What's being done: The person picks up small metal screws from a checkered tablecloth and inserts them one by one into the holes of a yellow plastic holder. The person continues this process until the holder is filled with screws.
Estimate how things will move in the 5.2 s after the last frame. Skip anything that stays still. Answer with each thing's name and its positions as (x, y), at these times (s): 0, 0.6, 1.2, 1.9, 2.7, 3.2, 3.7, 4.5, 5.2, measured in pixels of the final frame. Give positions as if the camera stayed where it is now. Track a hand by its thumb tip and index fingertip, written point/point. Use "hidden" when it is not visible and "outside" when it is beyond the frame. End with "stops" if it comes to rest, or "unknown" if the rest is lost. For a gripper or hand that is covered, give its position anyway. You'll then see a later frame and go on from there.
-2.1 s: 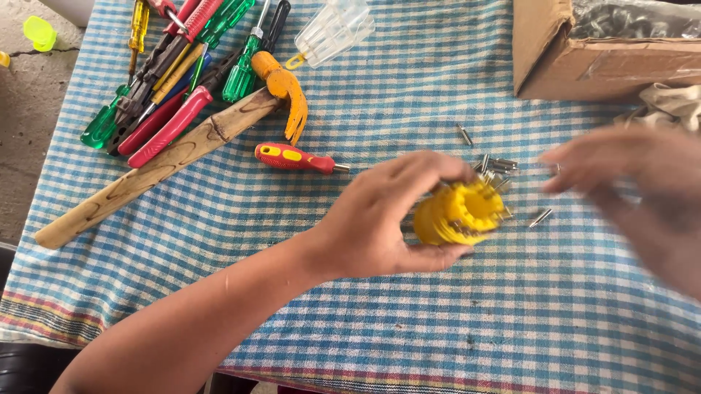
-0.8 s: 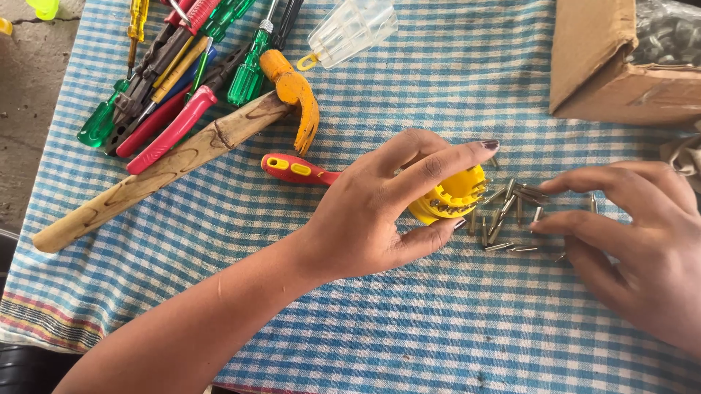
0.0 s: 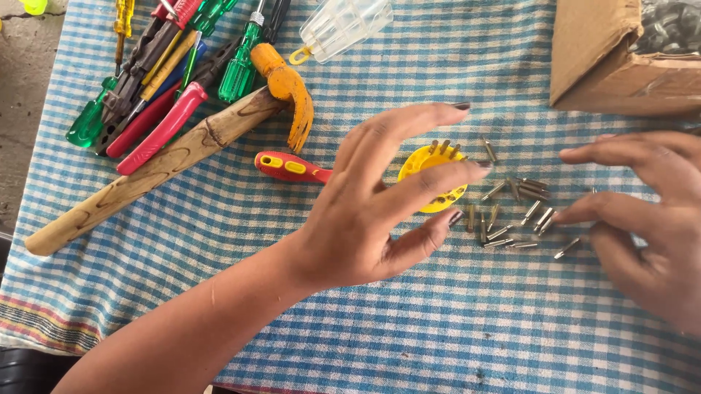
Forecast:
yellow plastic bit holder: (433, 178) (433, 178) (433, 178) (433, 178) (433, 178) (433, 178) (433, 178) (433, 178) (429, 154)
left hand: (452, 213)/(481, 176) (450, 201)/(440, 186) (452, 204)/(440, 192) (443, 186)/(453, 173) (448, 185)/(461, 172) (448, 181)/(465, 171) (462, 176)/(474, 165) (419, 163)/(461, 149) (438, 189)/(450, 95)
right hand: (608, 223)/(571, 212) (625, 199)/(584, 208) (613, 207)/(578, 216) (600, 217)/(565, 204) (590, 216)/(564, 212) (589, 215)/(562, 211) (589, 215)/(561, 211) (606, 211)/(577, 206) (648, 177)/(612, 174)

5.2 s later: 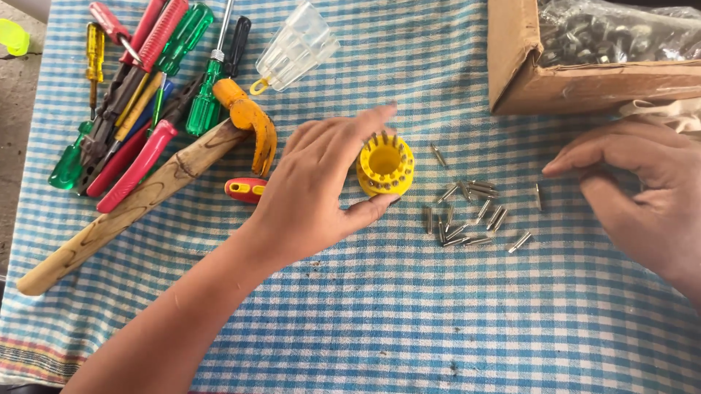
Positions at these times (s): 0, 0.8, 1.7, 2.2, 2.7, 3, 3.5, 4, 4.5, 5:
yellow plastic bit holder: (384, 166) (385, 165) (385, 165) (385, 165) (388, 171) (422, 193) (438, 215) (443, 223) (443, 218) (389, 162)
small metal screwdriver bit: (538, 197) (538, 197) (538, 197) (528, 205) (503, 215) (498, 237) (494, 249) (492, 252) hidden hidden
left hand: (395, 200)/(391, 113) (415, 221)/(406, 230) (419, 242)/(427, 244) (412, 259)/(401, 211) (398, 198)/(360, 105) (428, 233)/(425, 174) (438, 257)/(447, 195) (440, 262)/(455, 203) (444, 258)/(448, 202) (408, 191)/(379, 127)
right hand: (592, 172)/(560, 171) (569, 195)/(532, 184) (591, 174)/(553, 162) (544, 205)/(543, 189) (526, 205)/(534, 196) (521, 221)/(532, 210) (522, 240)/(533, 228) (523, 241)/(531, 234) (521, 235)/(523, 230) (487, 265)/(462, 232)

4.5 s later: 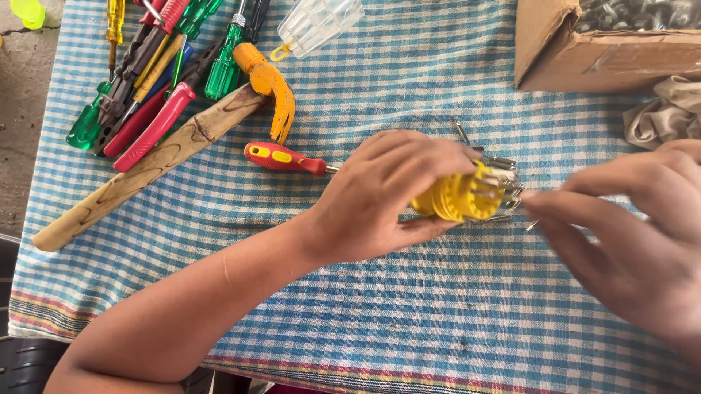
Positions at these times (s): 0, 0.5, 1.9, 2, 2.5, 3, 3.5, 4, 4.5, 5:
yellow plastic bit holder: (460, 192) (410, 133) (416, 140) stops
small metal screwdriver bit: (460, 131) (460, 131) (460, 131) (460, 131) (460, 131) (462, 128) (485, 151) (507, 173) (530, 196) (536, 175)
left hand: (460, 230)/(469, 167) (429, 160)/(408, 87) (440, 203)/(465, 167) (438, 196)/(467, 163) (449, 229)/(421, 203) (459, 226)/(431, 200) (458, 190)/(456, 118) (435, 168)/(440, 102) (417, 179)/(437, 105) (425, 179)/(427, 97)
right hand: (539, 208)/(542, 200) (502, 239)/(479, 205) (515, 206)/(490, 164) (527, 193)/(505, 167) (545, 178)/(525, 165) (494, 210)/(478, 148) (508, 192)/(481, 145) (536, 177)/(527, 157) (542, 206)/(517, 197) (555, 182)/(549, 159)

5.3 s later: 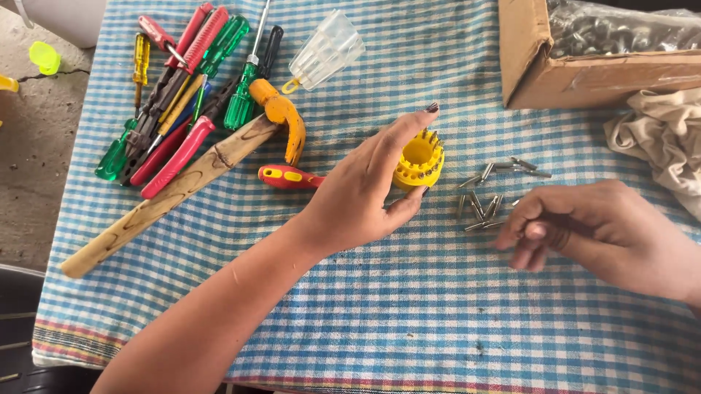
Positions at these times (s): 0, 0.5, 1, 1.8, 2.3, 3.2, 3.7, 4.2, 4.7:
yellow plastic bit holder: (417, 161) (420, 160) (419, 161) (419, 160) (420, 160) (421, 172) (434, 181) (464, 184) (446, 185)
small metal screwdriver bit: (555, 160) (603, 114) (566, 135) (515, 163) stops
small metal screwdriver bit: hidden (508, 167) (508, 167) (508, 167) (507, 167) (517, 188) (500, 193) (512, 196) (546, 192)
left hand: (426, 191)/(429, 115) (421, 190)/(433, 113) (422, 191)/(434, 114) (422, 192)/(431, 115) (424, 191)/(436, 115) (431, 208)/(429, 147) (444, 219)/(445, 158) (467, 227)/(480, 162) (461, 223)/(448, 149)
right hand: (528, 231)/(509, 232) (630, 116)/(612, 118) (566, 159)/(551, 173) (544, 175)/(534, 152) (525, 173)/(520, 158) (531, 180)/(543, 181) (517, 202)/(529, 188) (529, 193)/(543, 195) (557, 173)/(580, 175)

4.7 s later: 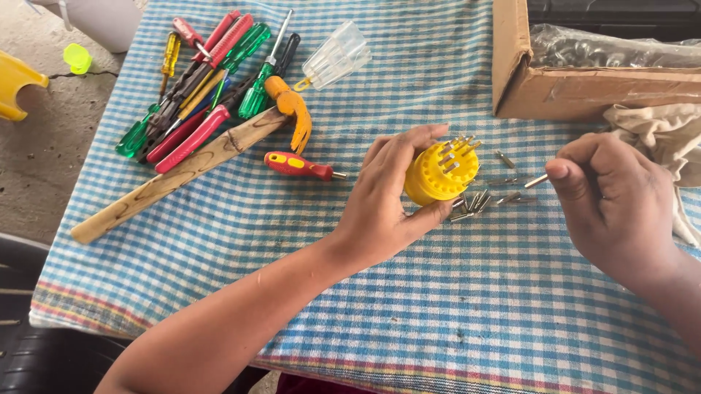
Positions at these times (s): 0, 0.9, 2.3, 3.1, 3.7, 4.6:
yellow plastic bit holder: (442, 173) (442, 172) (472, 203) (463, 194) stops
small metal screwdriver bit: (536, 181) (559, 157) hidden (518, 195) (513, 204) (507, 194)
left hand: (454, 205)/(443, 131) (455, 207)/(445, 140) (479, 239)/(478, 173) (465, 229)/(473, 163) (467, 228)/(469, 161) (472, 233)/(475, 168)
right hand: (545, 161)/(567, 166) (568, 137)/(555, 145) (570, 186)/(573, 169) (543, 200)/(539, 189) (531, 223)/(571, 177) (529, 210)/(526, 194)

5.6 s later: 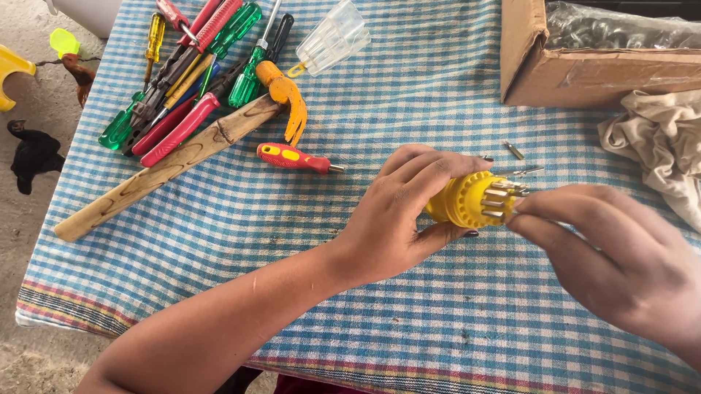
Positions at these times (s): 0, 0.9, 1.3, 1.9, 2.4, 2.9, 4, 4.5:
yellow plastic bit holder: (469, 199) (467, 198) (470, 197) (468, 190) (473, 197) (430, 143) (433, 148) (434, 149)
small metal screwdriver bit: (505, 216) (517, 204) (530, 200) (524, 195) (525, 200) hidden hidden hidden
left hand: (473, 233)/(480, 168) (471, 235)/(481, 170) (473, 235)/(478, 167) (480, 232)/(478, 160) (481, 233)/(487, 168) (444, 177)/(417, 115) (440, 180)/(424, 120) (441, 181)/(427, 120)
right hand: (534, 226)/(521, 213) (542, 217)/(575, 164) (538, 213)/(580, 184) (539, 206)/(551, 197) (540, 212)/(553, 197) (542, 196)/(512, 187) (593, 170)/(552, 166) (585, 167)/(544, 158)

